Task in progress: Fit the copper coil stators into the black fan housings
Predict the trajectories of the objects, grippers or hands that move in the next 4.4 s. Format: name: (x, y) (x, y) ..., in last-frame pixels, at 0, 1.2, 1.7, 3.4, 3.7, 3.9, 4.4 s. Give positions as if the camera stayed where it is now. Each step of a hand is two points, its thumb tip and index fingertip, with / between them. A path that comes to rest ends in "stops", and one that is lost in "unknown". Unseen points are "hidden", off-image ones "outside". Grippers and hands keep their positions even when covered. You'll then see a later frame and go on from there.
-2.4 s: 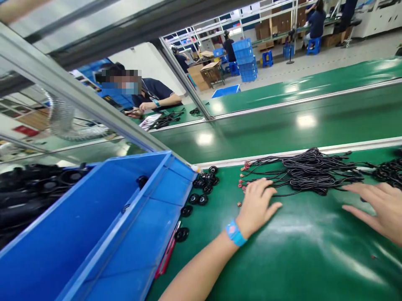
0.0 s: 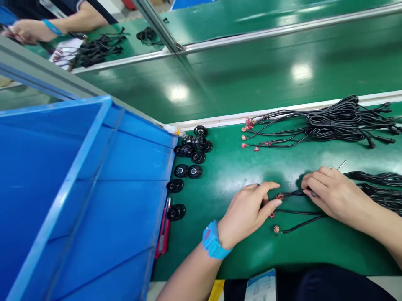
red coil stator with black cable: (280, 196) (282, 190) (288, 203) (294, 207) (306, 203) (306, 204) (303, 205)
black-handled screwdriver: (336, 171) (322, 194) (333, 210) (329, 221) hidden hidden hidden
left hand: (280, 204)/(281, 190) (284, 203)/(280, 189) (287, 204)/(285, 201) (294, 217)/(278, 194) (209, 154)/(205, 134) (211, 151)/(209, 138) (226, 171)/(208, 147)
right hand: (307, 190)/(305, 191) (300, 193)/(296, 189) (296, 209)/(298, 205) (307, 210)/(298, 212) (312, 205)/(307, 208) (314, 206)/(308, 205) (312, 208)/(305, 206)

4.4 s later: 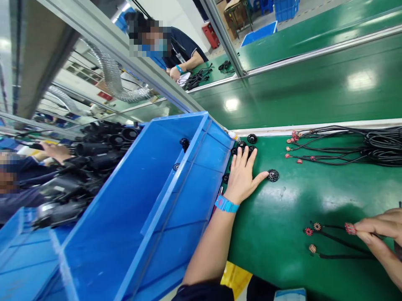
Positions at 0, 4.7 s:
black round fan housing: (273, 176) (265, 201)
black round fan housing: (252, 139) (269, 148)
left hand: (268, 173)/(255, 150) (281, 173)/(280, 151)

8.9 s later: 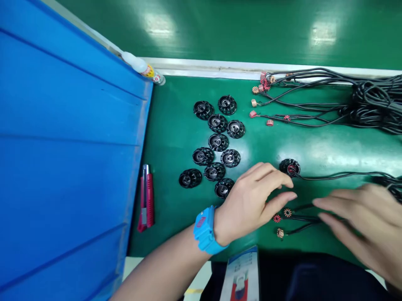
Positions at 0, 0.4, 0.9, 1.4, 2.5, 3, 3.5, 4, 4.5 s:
copper coil stator with black cable: (288, 213) (308, 201) (313, 209) (319, 213) (317, 210) (395, 200) outside (305, 207) (298, 201)
black round fan housing: (231, 157) (231, 157) (231, 157) (231, 157) (231, 157) (231, 157) (240, 161) (283, 197) (296, 198)
black-handled screwdriver: hidden (356, 218) (359, 225) (361, 219) hidden hidden hidden (375, 194) (383, 202)
left hand: (296, 194)/(292, 189) (301, 197)/(294, 191) (316, 222)/(302, 193) (320, 221)/(300, 193) (319, 221)/(297, 198) (264, 186)/(261, 164) (247, 171)/(256, 164) (286, 213)/(290, 190) (299, 211)/(292, 193)
right hand: (324, 219)/(310, 206) (327, 210)/(321, 208) (328, 215)/(319, 201) (331, 212)/(320, 210) (323, 211)/(320, 206) (383, 198)/(378, 201) outside (314, 207)/(311, 206) (315, 212)/(303, 201)

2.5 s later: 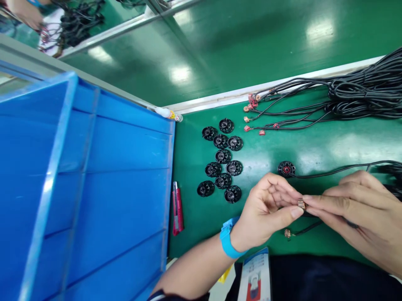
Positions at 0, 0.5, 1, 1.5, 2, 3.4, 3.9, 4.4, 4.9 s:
copper coil stator with black cable: (301, 204) (363, 186) outside (298, 203) (296, 199) (297, 196) (295, 195) (295, 192) (290, 184)
black round fan housing: (234, 168) (234, 168) (242, 169) (285, 197) (298, 197) (297, 197) (296, 195) (295, 192) (290, 184)
black-handled screwdriver: hidden hidden hidden (361, 183) (368, 190) (359, 207) (350, 207) (351, 214) (341, 210)
left hand: (306, 214)/(289, 196) (257, 188)/(250, 169) (246, 177)/(253, 170) (289, 213)/(288, 190) (303, 210)/(292, 193) (306, 209)/(294, 195) (306, 208)/(293, 194) (304, 203)/(293, 185) (281, 217)/(285, 212)
right hand: (314, 205)/(306, 200) (362, 185)/(359, 189) outside (311, 204)/(305, 202) (313, 209)/(300, 199) (346, 228)/(363, 218) (333, 224)/(354, 242) (329, 213)/(356, 238) unknown

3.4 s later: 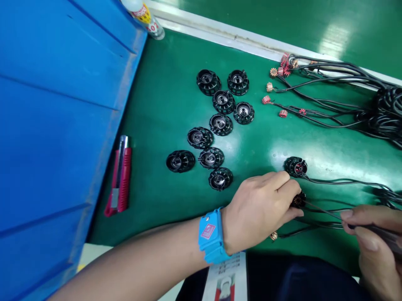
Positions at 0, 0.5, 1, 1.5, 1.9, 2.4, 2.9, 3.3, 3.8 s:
copper coil stator with black cable: (300, 200) (299, 198) (299, 196) (302, 187) stops
red coil stator with black cable: hidden hidden hidden (279, 216) (308, 228) (318, 227) (326, 229) outside (357, 238)
black round fan housing: (298, 200) (297, 198) (297, 195) (299, 186) stops
black round fan housing: (244, 113) (244, 113) (244, 113) (244, 113) (244, 113) (244, 113) (244, 113) (244, 113) (274, 188)
black-handled screwdriver: (367, 227) (359, 225) (376, 239) (365, 232) (356, 226) (353, 234) (366, 250) hidden hidden
left hand: (302, 214)/(294, 197) (302, 213)/(294, 196) (301, 207)/(296, 187) (275, 219)/(281, 214) (315, 255)/(303, 222) (319, 248)/(309, 223) (322, 242)/(319, 219) (248, 153)/(261, 122) (266, 200)/(275, 183)
right hand: (343, 243)/(374, 240) (332, 237)/(358, 262) (349, 231)/(374, 264) unknown

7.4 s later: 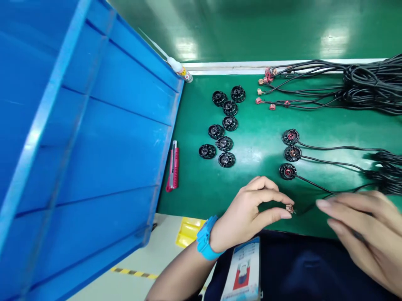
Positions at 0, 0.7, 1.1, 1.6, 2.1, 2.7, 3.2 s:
copper coil stator with black cable: (290, 208) (305, 221) (306, 226) (305, 225) (318, 219) outside (286, 206)
black round fan housing: (227, 160) (227, 160) (227, 160) (227, 160) (227, 160) (253, 167) (281, 208)
black-handled screwdriver: hidden (345, 232) (365, 242) (362, 236) (360, 232) (360, 212) (359, 197)
left hand: (295, 218)/(295, 206) (310, 228)/(311, 216) (319, 240)/(304, 221) (312, 237)/(291, 211) (306, 226)/(291, 195) (252, 186)/(265, 170) (292, 208)/(308, 181)

